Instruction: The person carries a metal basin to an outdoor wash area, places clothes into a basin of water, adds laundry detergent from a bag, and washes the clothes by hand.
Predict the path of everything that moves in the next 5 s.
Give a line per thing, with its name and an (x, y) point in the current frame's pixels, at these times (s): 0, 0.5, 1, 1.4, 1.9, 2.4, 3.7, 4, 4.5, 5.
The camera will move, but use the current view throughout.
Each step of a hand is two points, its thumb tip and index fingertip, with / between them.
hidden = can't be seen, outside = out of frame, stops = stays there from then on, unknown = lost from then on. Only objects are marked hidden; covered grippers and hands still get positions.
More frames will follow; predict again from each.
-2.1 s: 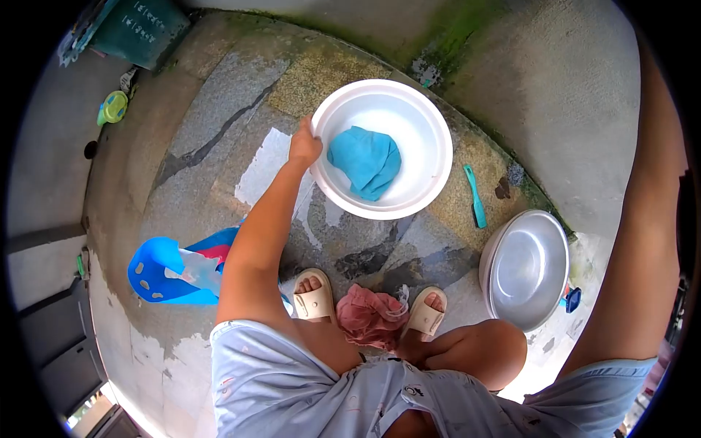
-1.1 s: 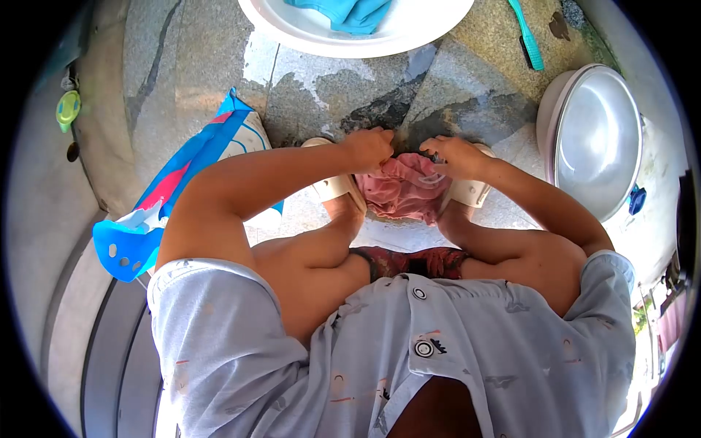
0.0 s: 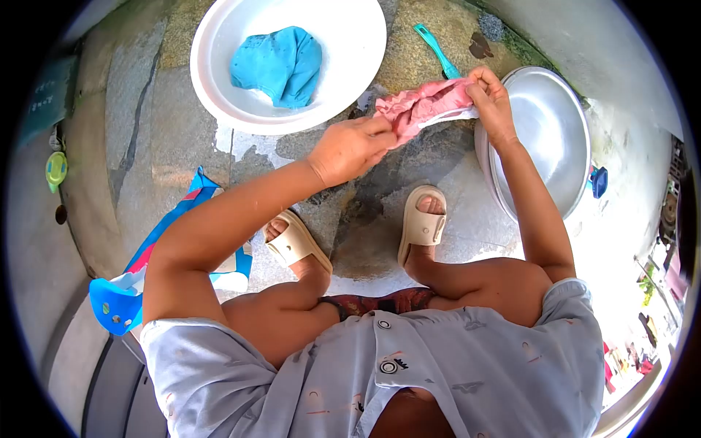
white plastic basin: (288, 55) (288, 55) (288, 55) (288, 55) (317, 46) (352, 106) (335, 172) stops
pink shorts: (425, 107) (406, 141) (396, 150) (369, 162) (296, 157) (181, 60) outside outside outside (287, 6)
left hand: (381, 151)/(388, 142) (360, 174)/(363, 164) (348, 178)/(353, 160) (335, 161)/(328, 133) (252, 138)/(244, 114) (168, 24)/(155, 11) (259, 47)/(278, 25) (252, 37)/(264, 17) outside (251, 40)/(247, 45)
right hand: (464, 86)/(466, 87) (436, 175)/(425, 159) (406, 191)/(394, 180) (360, 128)/(360, 112) (391, 67)/(389, 67) (436, 133)/(427, 127) (338, 16)/(318, 6) (336, 9)/outside outside outside

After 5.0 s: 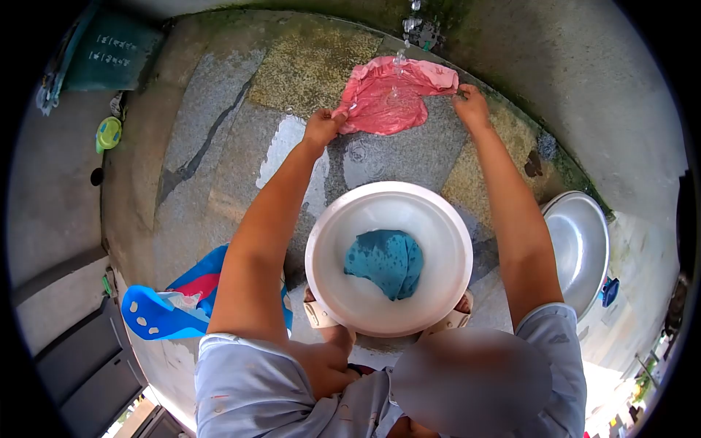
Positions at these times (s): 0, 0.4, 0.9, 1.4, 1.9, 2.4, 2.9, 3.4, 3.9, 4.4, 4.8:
pink shorts: (390, 95) (395, 109) (392, 111) (394, 113) (397, 111) (411, 110) (371, 135) (390, 110) (389, 117) (391, 110) (401, 115)
left hand: (347, 113)/(340, 116) (377, 128)/(369, 134) (365, 144)/(360, 117) (366, 146)/(359, 111) (364, 148)/(359, 114) (373, 127)/(368, 122) (335, 116)/(359, 115) (370, 119)/(352, 100) (386, 146)/(382, 122) (379, 151)/(388, 124) (379, 158)/(401, 134)
right hand: (451, 94)/(459, 81) (427, 97)/(432, 83) (411, 84)/(413, 79) (413, 83)/(410, 75) (434, 91)/(444, 67) (433, 82)/(439, 80) (338, 140)/(344, 136) (422, 86)/(425, 82) (407, 93)/(407, 85) (396, 99)/(395, 85) (416, 77)/(419, 73)

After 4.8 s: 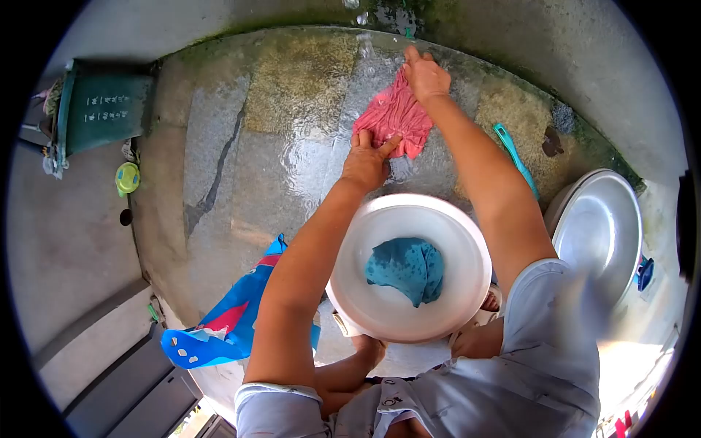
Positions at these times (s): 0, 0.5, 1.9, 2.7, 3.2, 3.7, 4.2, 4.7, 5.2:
pink shorts: (394, 117) (379, 117) (394, 111) (400, 124) (385, 119) (373, 114) (391, 113) (374, 109) (376, 113)
left hand: (381, 166)/(399, 137) (382, 170)/(399, 137) (389, 163)/(398, 132) (348, 132)/(339, 130) (390, 167)/(401, 139) (391, 171)/(406, 141) stops
right hand: (401, 72)/(404, 66) (389, 99)/(386, 90) (416, 69)/(417, 61) (434, 96)/(437, 87) (406, 91)/(400, 86) (391, 113)/(386, 101) (412, 87)/(407, 77) (395, 114)/(387, 105) (402, 116)/(390, 107)

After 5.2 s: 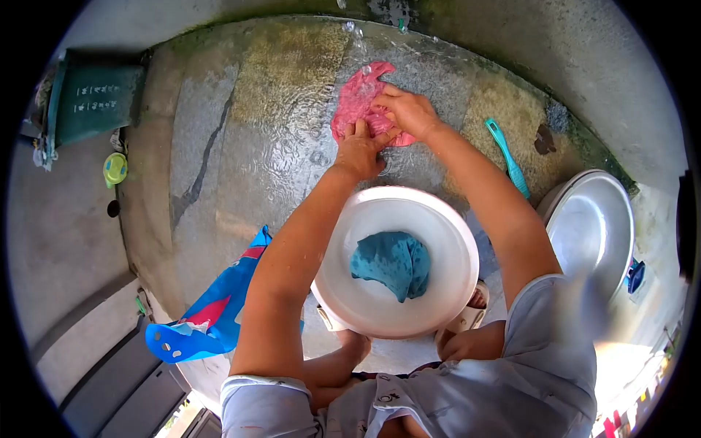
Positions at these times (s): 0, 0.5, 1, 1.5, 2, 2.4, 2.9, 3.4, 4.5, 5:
pink shorts: (365, 104) (385, 115) (384, 106) (379, 111) (382, 114) (383, 109) (378, 120) (378, 100) (362, 91) (388, 82)
left hand: (379, 164)/(399, 131) (373, 155)/(386, 136) (333, 114)/(340, 117) (340, 125)/(328, 112) (377, 164)/(392, 138) (378, 166)/(396, 133) (348, 107)/(366, 108) (345, 81)/(372, 72) (314, 90)/(305, 83) (382, 101)/(368, 79)
right hand: (391, 107)/(379, 99) (400, 89)/(394, 75) (437, 82)/(429, 69) (420, 78)/(419, 73) (386, 88)/(384, 82) (397, 78)/(395, 69) (358, 84)/(365, 78) (382, 68)/(375, 72) (417, 72)/(404, 82) (411, 71)/(401, 69)

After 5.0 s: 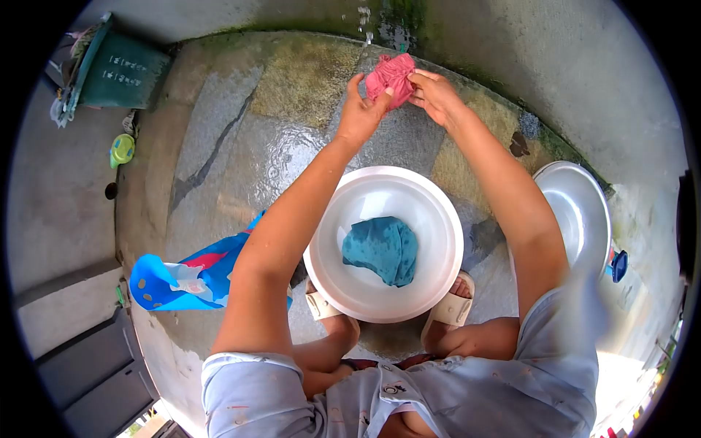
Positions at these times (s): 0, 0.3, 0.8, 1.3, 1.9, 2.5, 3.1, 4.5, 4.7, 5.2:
pink shorts: (390, 80) (387, 87) (378, 82) (382, 61) (369, 84) (378, 74) (392, 104) (361, 102) (371, 107) (377, 86)
left hand: (386, 88)/(376, 76) (374, 78)/(372, 84) (364, 73)/(353, 77) (324, 47)/(334, 47) (308, 67)/(327, 61) (318, 53)/(334, 48) (348, 92)/(358, 94) (334, 92)/(359, 92) (354, 86)/(372, 87) (342, 62)/(363, 62)
right hand: (407, 74)/(400, 73) (392, 71)/(384, 69) (368, 61)/(358, 66) (394, 38)/(385, 38) (373, 62)/(369, 62) (393, 42)/(389, 48) (401, 73)/(402, 83) (325, 102)/(333, 106) (352, 72)/(361, 77) (357, 62)/(362, 58)

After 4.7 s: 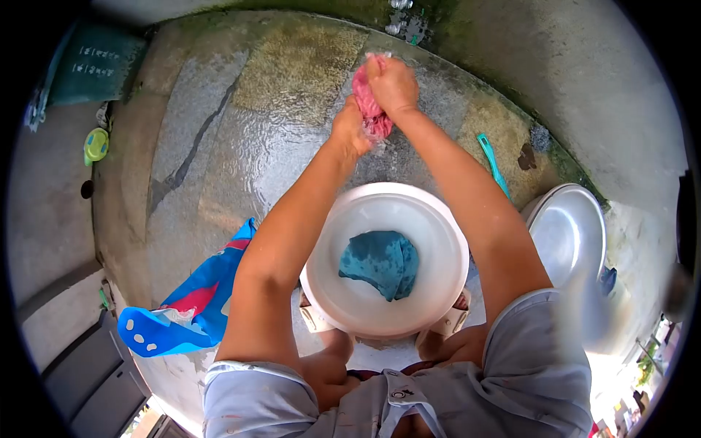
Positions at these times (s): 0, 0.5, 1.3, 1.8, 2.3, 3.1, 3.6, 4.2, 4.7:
white plastic basin: (384, 261) (384, 261) (384, 261) (384, 261) (384, 261) (407, 208) (385, 129) (370, 109) (370, 109)
pink shorts: (370, 101) (380, 79) (384, 101) (400, 156) (381, 138) stops
teal garment: (379, 263) (379, 263) (379, 263) (379, 263) (379, 269) (410, 155) (417, 96) (398, 75) (395, 110)
left hand: (363, 84)/(384, 87) (351, 56)/(376, 56) (384, 83)/(382, 79) (404, 172)/(410, 164) (385, 268)/(415, 238) (383, 169)/(378, 163) (386, 156)/(391, 106) (356, 127)/(364, 98) (357, 144)/(369, 128)
right hand: (362, 68)/(371, 74) (375, 59)/(377, 54) (467, 26)/(466, 3) unknown

